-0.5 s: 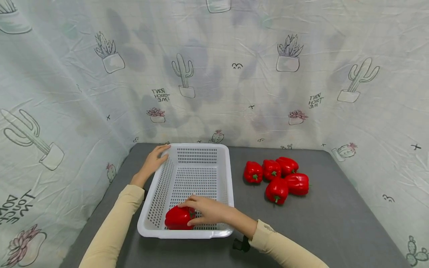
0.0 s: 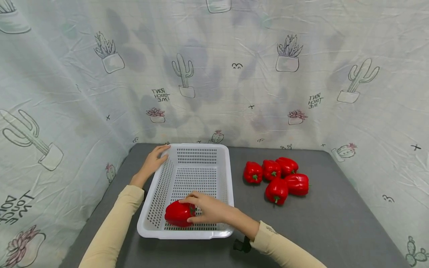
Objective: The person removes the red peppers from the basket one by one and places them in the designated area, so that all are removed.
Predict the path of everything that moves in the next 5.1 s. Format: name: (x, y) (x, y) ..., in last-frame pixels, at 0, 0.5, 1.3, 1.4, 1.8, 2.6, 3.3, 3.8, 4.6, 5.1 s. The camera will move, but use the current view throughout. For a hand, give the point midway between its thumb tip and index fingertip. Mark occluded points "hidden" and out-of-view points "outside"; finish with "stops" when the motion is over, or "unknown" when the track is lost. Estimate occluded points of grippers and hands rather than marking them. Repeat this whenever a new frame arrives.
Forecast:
red bell pepper: (180, 214) (184, 204) (202, 187) (205, 185) (220, 180) (247, 176) (252, 189) stops
right hand: (180, 214) (186, 205) (206, 189) (210, 188) (224, 183) (251, 179) (255, 191) (254, 192) (256, 191) (260, 183)

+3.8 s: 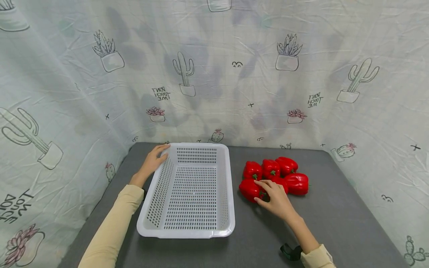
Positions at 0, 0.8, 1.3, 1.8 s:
right hand: (253, 191) (255, 190) (259, 182) (266, 168)

